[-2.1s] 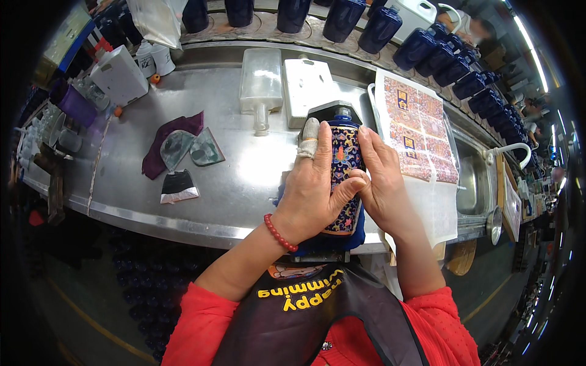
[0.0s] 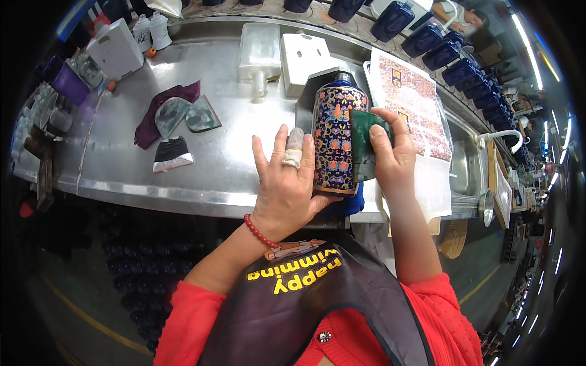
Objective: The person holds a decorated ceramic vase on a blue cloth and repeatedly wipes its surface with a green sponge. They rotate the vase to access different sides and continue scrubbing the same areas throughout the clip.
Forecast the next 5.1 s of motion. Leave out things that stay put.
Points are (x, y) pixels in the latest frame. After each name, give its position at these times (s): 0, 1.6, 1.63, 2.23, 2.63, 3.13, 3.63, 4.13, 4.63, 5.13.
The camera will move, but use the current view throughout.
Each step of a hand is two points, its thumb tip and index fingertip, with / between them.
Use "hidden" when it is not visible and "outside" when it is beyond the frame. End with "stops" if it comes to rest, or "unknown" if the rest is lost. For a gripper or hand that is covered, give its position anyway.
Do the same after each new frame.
flat green sponge scraper: (368, 145) (366, 136) (365, 135) (374, 130) (364, 146) hidden hidden hidden hidden (351, 130)
left hand: (337, 197)/(305, 136) (353, 193)/(323, 108) (354, 191)/(323, 107) (364, 172)/(351, 91) (333, 212)/(301, 146) (338, 176)/(308, 106) (353, 156)/(326, 92) (358, 153)/(334, 90) (362, 159)/(340, 90) (339, 204)/(325, 134)
right hand: (374, 128)/(372, 115) (375, 120)/(371, 106) (374, 119)/(371, 106) (380, 112)/(375, 108) (359, 157)/(359, 141) (375, 132)/(363, 97) (366, 130)/(351, 93) (359, 129)/(350, 93) (365, 128)/(358, 92) (366, 141)/(363, 131)

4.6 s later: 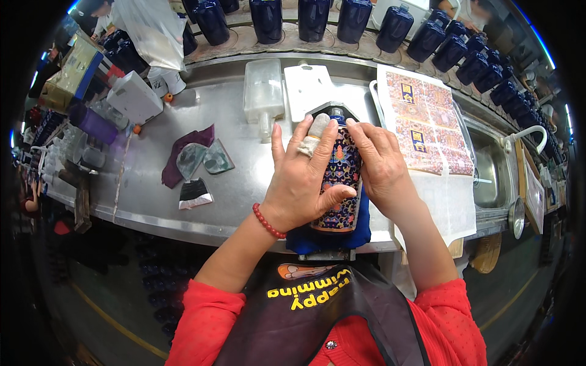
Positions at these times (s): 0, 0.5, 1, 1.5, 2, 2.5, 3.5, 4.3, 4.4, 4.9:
flat green sponge scraper: hidden (347, 166) (359, 198) (325, 225) (379, 135) (332, 228) (339, 236) (358, 154) (347, 160) (353, 256)
left hand: (357, 196)/(333, 127) (342, 238)/(317, 176) (336, 227)/(314, 173) (339, 229)/(309, 174) (333, 230)/(305, 175) (336, 229)/(304, 177) (332, 225)/(297, 173) stops
right hand: (366, 159)/(351, 126) (365, 174)/(358, 166) (358, 207)/(355, 197) (340, 214)/(344, 207) (365, 146)/(372, 137) (339, 218)/(339, 211) (350, 234)/(343, 230) (363, 163)/(358, 153) (359, 175)/(356, 166) (362, 258)/(351, 252)

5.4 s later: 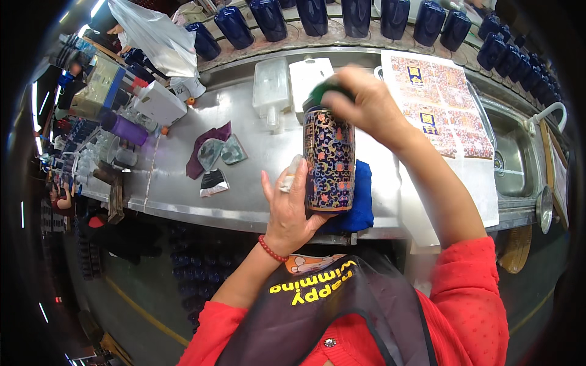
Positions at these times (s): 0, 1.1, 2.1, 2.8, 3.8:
left hand: (334, 213)/(301, 161) (338, 170)/(321, 113) (341, 166)/(327, 113) (327, 231)/(323, 190) (323, 234)/(324, 195)
right hand: (326, 126)/(326, 115) (369, 148)/(344, 120) (367, 148)/(343, 114) (353, 229)/(346, 198) (349, 232)/(345, 201)

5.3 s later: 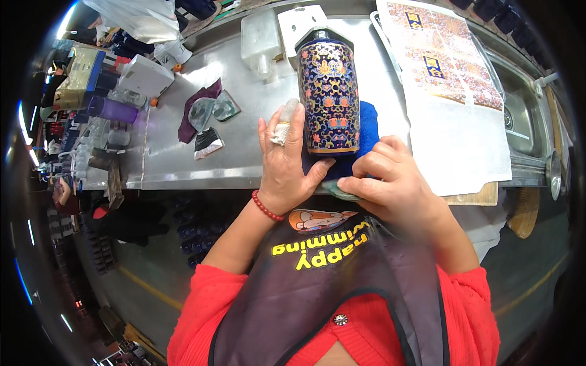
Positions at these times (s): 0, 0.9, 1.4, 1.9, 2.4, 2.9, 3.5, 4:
left hand: (329, 159)/(299, 108) (309, 69)/(309, 55) (310, 60)/(327, 46) (310, 61)/(325, 49) (309, 60)/(319, 50) (310, 64)/(319, 55) (305, 64)/(313, 55) (311, 59)/(322, 49)
right hand: (358, 188)/(350, 179) (368, 75)/(341, 55) (377, 67)/(349, 42) (375, 63)/(348, 42) (355, 54)/(338, 38) (342, 54)/(343, 45) (337, 52)/(343, 47) (342, 55)/(344, 47)

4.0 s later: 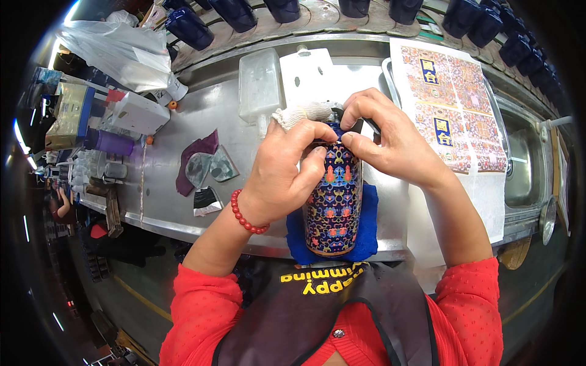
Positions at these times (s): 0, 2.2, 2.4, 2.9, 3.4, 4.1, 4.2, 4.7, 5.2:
flat green sponge scraper: hidden hidden hidden (382, 148) (382, 148) (378, 156) (375, 156) stops
left hand: (315, 150)/(329, 139) (309, 157)/(318, 144) (307, 157)/(336, 140) (303, 152)/(324, 138) (307, 162)/(330, 143) (309, 151)/(315, 140) (311, 151)/(316, 140) (311, 152)/(322, 139) (300, 153)/(324, 145)
right hand: (350, 139)/(353, 127) (354, 137)/(353, 125) (371, 144)/(356, 123) (378, 166)/(348, 143) (378, 169)/(354, 143) (381, 146)/(372, 122) (376, 146)/(366, 127) (370, 148)/(357, 129) unknown

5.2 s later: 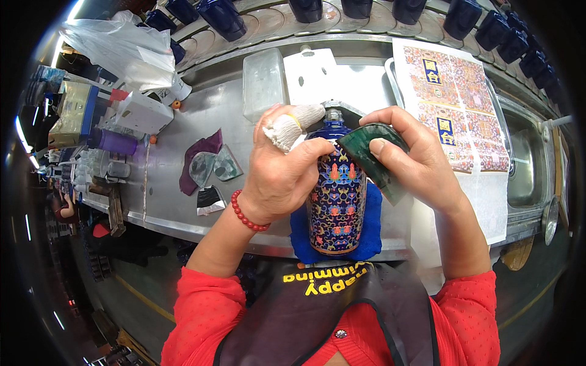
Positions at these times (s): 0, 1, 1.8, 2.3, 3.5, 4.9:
flat green sponge scraper: (377, 156) (384, 155) (335, 106) (391, 115) hidden hidden
left hand: (305, 152)/(329, 144) (323, 138)/(320, 128) (303, 173)/(304, 155) (321, 172)/(336, 147) (341, 207)/(310, 140) (348, 193)/(337, 140)

